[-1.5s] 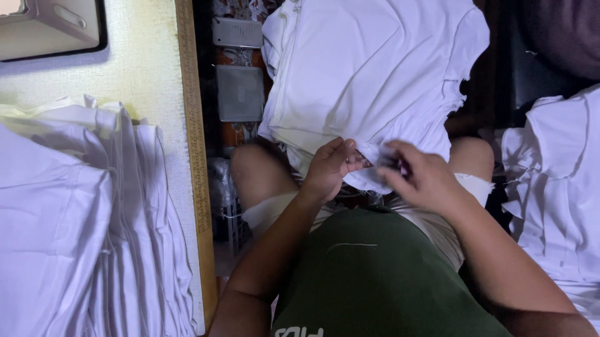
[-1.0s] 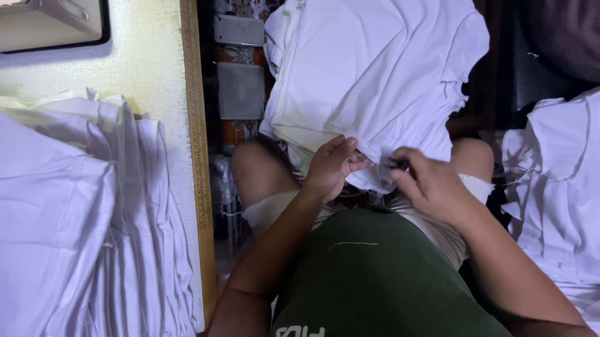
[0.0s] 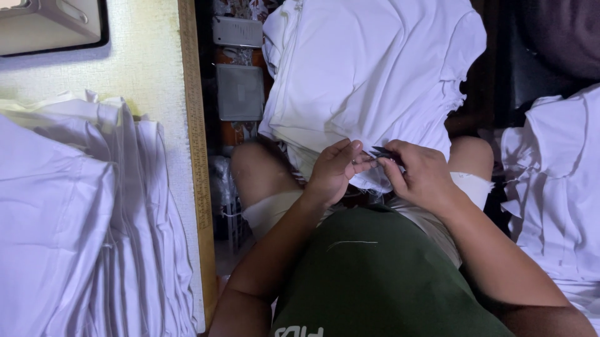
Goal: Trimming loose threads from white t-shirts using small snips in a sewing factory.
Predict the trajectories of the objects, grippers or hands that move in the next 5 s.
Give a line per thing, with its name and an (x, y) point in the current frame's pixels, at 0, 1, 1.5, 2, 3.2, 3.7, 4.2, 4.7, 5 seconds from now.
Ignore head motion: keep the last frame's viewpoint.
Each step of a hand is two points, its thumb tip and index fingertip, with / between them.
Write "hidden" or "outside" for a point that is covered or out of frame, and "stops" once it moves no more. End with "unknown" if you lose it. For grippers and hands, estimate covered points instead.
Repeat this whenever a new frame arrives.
small black thread snips: (387, 154) (389, 154) (388, 149) (399, 138) (407, 137) (403, 138) (399, 165) (419, 157) (420, 126)
left hand: (357, 141)/(356, 156) (357, 143)/(356, 157) (372, 149)/(372, 153) (373, 142)/(378, 140) (363, 140)/(368, 151) (379, 147)/(384, 146) (381, 143)/(385, 146) (384, 153)/(388, 156) (372, 162)/(363, 158)
right hand: (383, 161)/(388, 146) (383, 160)/(389, 147) (380, 152)/(383, 142) (389, 141)/(385, 147) (395, 142)/(394, 149) (391, 142)/(390, 149) (403, 154)/(394, 170) (405, 151)/(406, 151) (401, 127)/(407, 136)

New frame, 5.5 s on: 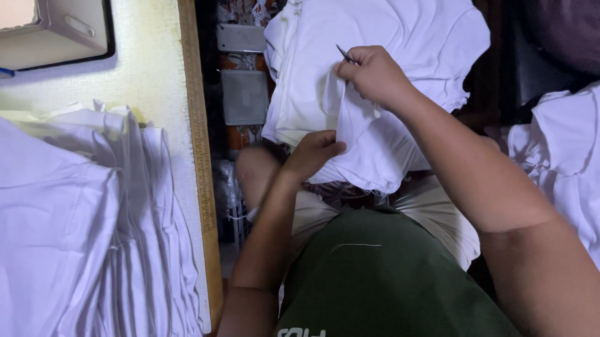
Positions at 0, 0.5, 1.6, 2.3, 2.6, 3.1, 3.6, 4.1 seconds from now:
small black thread snips: (348, 57) (335, 63) (437, 95) (391, 175) (389, 191) (395, 200) (376, 173) (369, 173)
white t-shirt: (377, 105) (372, 108) (374, 69) (372, 109) (365, 116) (364, 118) (364, 115) (362, 113)
left hand: (345, 144)/(349, 147) (343, 153)/(343, 155) (391, 64)/(384, 91) (285, 103)/(307, 109) (329, 150)/(341, 150) (340, 154)/(344, 154) (352, 171)/(357, 168) (352, 170)/(358, 165)
right hand: (335, 68)/(352, 79) (328, 77)/(343, 84) (416, 96)/(422, 82) (388, 174)/(385, 167) (384, 192)/(380, 183) (392, 204)/(386, 196) (371, 184)/(378, 167) (365, 184)/(372, 170)

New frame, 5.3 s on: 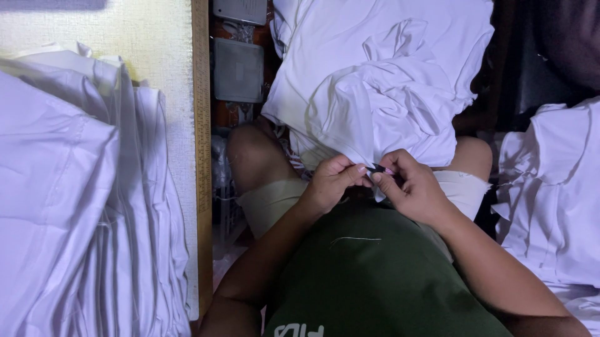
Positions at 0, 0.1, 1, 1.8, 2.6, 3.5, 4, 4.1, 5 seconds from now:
small black thread snips: (381, 169) (383, 169) (383, 172) (391, 166) (392, 175) (387, 174) (389, 173) (388, 173) (389, 164)
left hand: (364, 165)/(367, 168) (364, 165)/(367, 169) (365, 169)/(369, 174) (371, 173)/(377, 172) (369, 166)/(368, 179) (369, 171)/(373, 183) (371, 173)/(375, 182) (373, 175)/(375, 182) (374, 172)/(376, 175)
right hand: (377, 177)/(383, 170) (379, 175)/(384, 172) (380, 179)/(386, 172) (375, 166)/(376, 164) (391, 183)/(392, 172) (383, 180)/(387, 168) (387, 180)/(391, 172) (384, 178)/(390, 171) (374, 171)/(376, 160)

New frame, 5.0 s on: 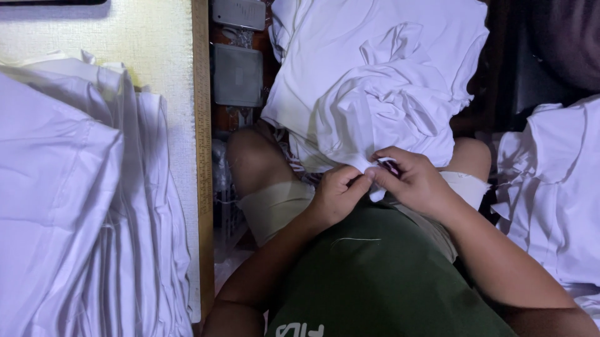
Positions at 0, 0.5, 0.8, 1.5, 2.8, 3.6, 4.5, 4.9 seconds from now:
small black thread snips: (387, 165) (398, 148) (403, 168) (390, 178) (389, 176) (387, 178) (394, 173) (416, 156)
left hand: (373, 173)/(375, 175) (356, 161)/(360, 172) (359, 159)/(360, 168) (370, 176)/(374, 184) (371, 180)/(374, 190) (372, 181)/(369, 193) (375, 183)/(372, 178) (360, 161)/(367, 167)
right hand: (373, 172)/(375, 160) (388, 149)/(382, 146) (401, 177)/(398, 162) (385, 183)/(388, 173) (388, 180)/(392, 177) (388, 184)/(391, 176) (379, 175)/(381, 180) (406, 167)/(411, 147)

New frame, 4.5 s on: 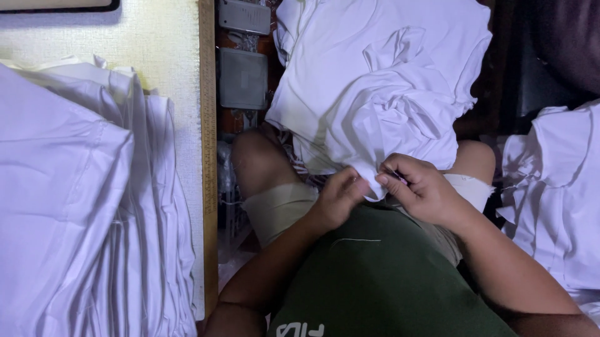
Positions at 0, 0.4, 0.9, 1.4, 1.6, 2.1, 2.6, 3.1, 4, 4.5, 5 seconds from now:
small black thread snips: (395, 174) (416, 158) (396, 186) (396, 188) (396, 187) (393, 186) (394, 187) (393, 186) stops
white t-shirt: (390, 110) (395, 111) stops
left hand: (376, 184)/(373, 180) (360, 163)/(368, 169) (359, 168)/(367, 170) (357, 171)/(365, 171) (357, 170)/(365, 170) (356, 171)/(364, 168) (359, 172)/(365, 173) (361, 173)/(368, 173) (366, 181)/(373, 189) (371, 186)/(377, 191) (373, 186)/(377, 196)
right hand: (379, 176)/(381, 181) (406, 169)/(412, 149) (393, 196)/(395, 179) (394, 197)/(396, 181) (394, 195)/(396, 182) (391, 194)/(393, 183) (387, 195)/(391, 181) (386, 190)/(391, 184) (388, 189)/(394, 187) stops

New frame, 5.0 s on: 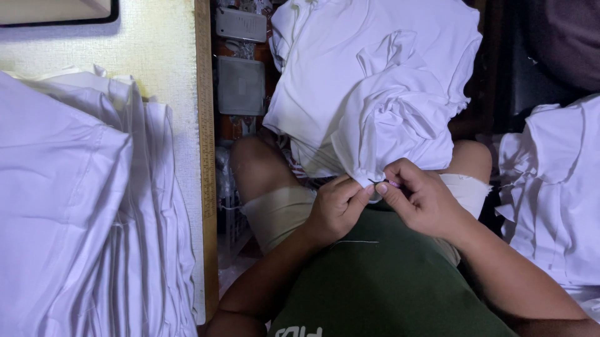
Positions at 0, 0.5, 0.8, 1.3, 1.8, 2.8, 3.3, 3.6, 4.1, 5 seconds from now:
small black thread snips: (384, 183) (389, 176) (392, 173) (387, 182) (390, 183) (388, 179) (474, 142) (386, 146) (406, 170) (400, 188)
white t-shirt: (391, 112) (389, 111) (388, 112) (391, 111) (392, 111) (395, 110) (390, 116) (402, 116) (398, 118) (335, 103)
left hand: (368, 184)/(372, 195) (357, 163)/(366, 173) (355, 167)/(365, 166) (362, 175)/(371, 180) (364, 177)/(374, 182) (366, 180)/(375, 189) (332, 150)/(338, 145) (345, 150)/(346, 158) (379, 166)/(384, 152) (319, 123)/(337, 129)
right hand: (383, 184)/(388, 183) (386, 179)/(388, 181) (389, 177)/(392, 173) (385, 186)/(388, 179) (387, 185)/(390, 179) (386, 185)/(389, 179) (454, 133)/(460, 138) (384, 148)/(376, 136) (393, 168)/(389, 137) (398, 190)/(392, 180)

